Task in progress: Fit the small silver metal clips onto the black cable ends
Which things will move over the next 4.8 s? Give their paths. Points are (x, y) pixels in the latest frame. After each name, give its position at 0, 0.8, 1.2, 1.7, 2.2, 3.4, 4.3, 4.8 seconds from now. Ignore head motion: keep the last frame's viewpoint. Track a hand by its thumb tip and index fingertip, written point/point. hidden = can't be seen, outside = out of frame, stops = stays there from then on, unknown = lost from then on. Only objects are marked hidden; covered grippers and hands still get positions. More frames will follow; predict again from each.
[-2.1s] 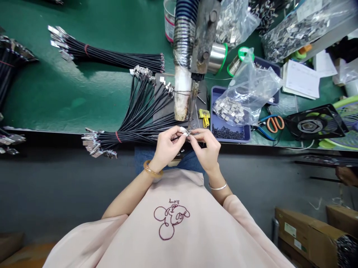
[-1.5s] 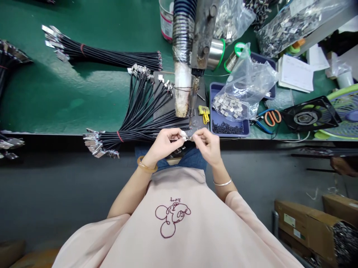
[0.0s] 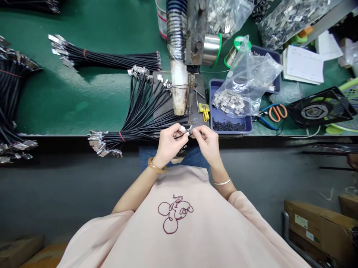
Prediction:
small silver metal clip: hidden hidden hidden hidden hidden hidden (225, 111) (205, 129)
thin piece of solder wire: (197, 106) (198, 106) (199, 111) (198, 110) (198, 112) (203, 114) (210, 87) (206, 110)
left hand: (188, 135)/(184, 137) (188, 138)/(187, 139) (189, 134)/(188, 135) (188, 130)/(187, 132) (188, 129)/(185, 132) (188, 131)/(186, 134) (181, 132)/(184, 133) (187, 137)/(187, 135)
right hand: (193, 129)/(191, 136) (192, 129)/(192, 135) (205, 131)/(200, 130) (196, 131)/(194, 132) (199, 134)/(198, 136) (205, 128)/(204, 129) (220, 112)/(223, 116) (205, 130)/(213, 134)

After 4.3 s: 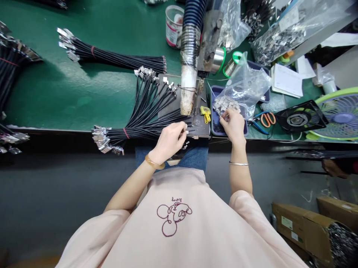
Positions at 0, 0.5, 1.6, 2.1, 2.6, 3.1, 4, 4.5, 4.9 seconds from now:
small silver metal clip: (224, 115) (210, 129) (193, 134) (195, 131) (195, 127) stops
thin piece of solder wire: (212, 92) (211, 111) hidden hidden hidden hidden hidden hidden hidden
left hand: (185, 132)/(188, 133) (192, 136)/(192, 134) (194, 138)/(190, 141) (194, 134)/(192, 135) (192, 128)/(191, 132) stops
right hand: (220, 116)/(223, 119) (210, 130)/(216, 134) (195, 134)/(194, 136) (199, 136)/(197, 135) (198, 133)/(196, 135) (197, 132)/(194, 134) (198, 130)/(196, 133) stops

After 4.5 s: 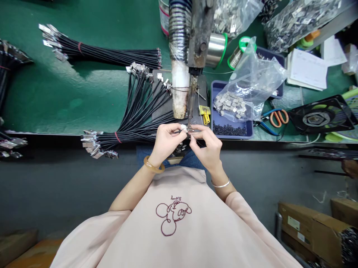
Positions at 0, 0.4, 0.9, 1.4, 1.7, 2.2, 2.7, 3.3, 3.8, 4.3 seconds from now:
small silver metal clip: (190, 130) (189, 130) (190, 133) (190, 130) (190, 130) (190, 133) (188, 138) (186, 140) (191, 142) (191, 139)
thin piece of solder wire: hidden hidden hidden hidden hidden hidden (196, 119) (199, 120) (218, 85) (210, 111)
left hand: (187, 132)/(187, 135) (187, 131)/(187, 135) (188, 136)/(189, 138) (186, 133)/(188, 135) (186, 131)/(188, 134) (186, 134)/(189, 136) (183, 142)/(183, 143) (182, 143)/(184, 145) (188, 144)/(186, 146) (186, 138)/(183, 140)
right hand: (193, 137)/(190, 140) (193, 135)/(191, 138) (193, 136)/(194, 138) (192, 133)/(192, 136) (192, 132)/(190, 135) (194, 137)/(193, 140) (193, 136)/(193, 138) (187, 139)/(188, 142) (227, 124)/(227, 126) (204, 133)/(205, 131)

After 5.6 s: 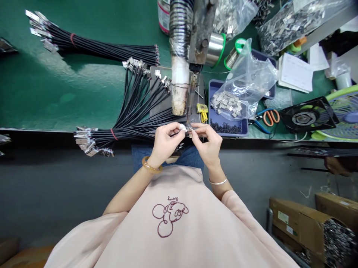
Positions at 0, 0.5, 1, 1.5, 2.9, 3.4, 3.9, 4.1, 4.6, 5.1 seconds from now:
small silver metal clip: hidden hidden hidden (227, 113) (187, 131) (186, 131) (190, 131) (189, 130) (189, 133) (189, 127)
thin piece of solder wire: hidden hidden (198, 113) (213, 86) hidden hidden hidden hidden (199, 121) hidden
left hand: (186, 131)/(185, 135) (185, 128)/(185, 133) (185, 132)/(185, 138) (177, 128)/(180, 127) (186, 136)/(186, 137) (185, 133)/(184, 134) (187, 134)/(187, 133) (187, 135)/(187, 137) (186, 136)/(185, 137) (185, 129)/(184, 134)
right hand: (193, 131)/(192, 134) (192, 129)/(191, 132) (195, 130)/(195, 133) (224, 113)/(226, 117) (190, 134)/(187, 134) (190, 135)/(186, 135) (195, 136)/(194, 136) (195, 134)/(193, 134) (194, 137)/(193, 137) (192, 134)/(190, 137)

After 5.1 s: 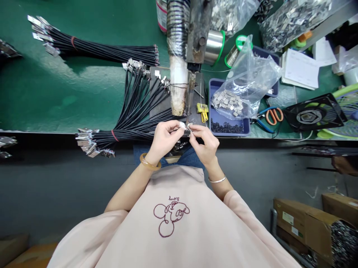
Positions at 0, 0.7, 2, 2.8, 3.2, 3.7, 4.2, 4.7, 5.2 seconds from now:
small silver metal clip: (189, 127) (188, 127) (189, 128) (189, 128) (185, 132) (186, 129) (186, 129) (187, 129) (190, 135)
right hand: (192, 134)/(190, 137) (191, 134)/(188, 138) (192, 133)/(191, 138) (192, 132)/(191, 136) (188, 133)/(189, 138) (189, 131)/(187, 135) (189, 132)/(188, 137) (189, 134)/(188, 138) (193, 127)/(197, 131)

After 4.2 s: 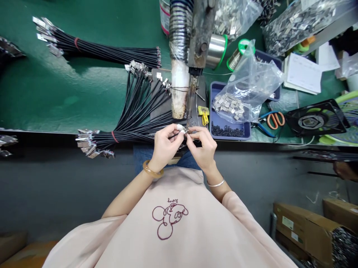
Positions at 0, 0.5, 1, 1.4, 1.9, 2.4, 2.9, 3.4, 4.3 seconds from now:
small silver metal clip: (187, 132) (187, 132) (191, 138) (189, 139) (184, 142) (189, 141) (190, 139) (190, 136) (185, 139)
thin piece of solder wire: hidden hidden hidden (197, 122) (197, 121) (221, 96) (215, 94) (197, 112) (196, 119)
left hand: (184, 133)/(184, 133) (184, 133)/(184, 134) (185, 139)/(184, 141) (183, 141)/(184, 142) (183, 144)/(182, 148) (183, 142)/(182, 144) (185, 138)/(183, 139) (185, 139)/(182, 141) (183, 142)/(181, 145)
right hand: (189, 136)/(188, 140) (190, 138)/(188, 141) (194, 131)/(197, 134) (196, 138)/(192, 137) (187, 143)/(183, 142) (235, 123)/(232, 125) (227, 126)/(227, 127) (192, 134)/(190, 139) (187, 136)/(189, 146)

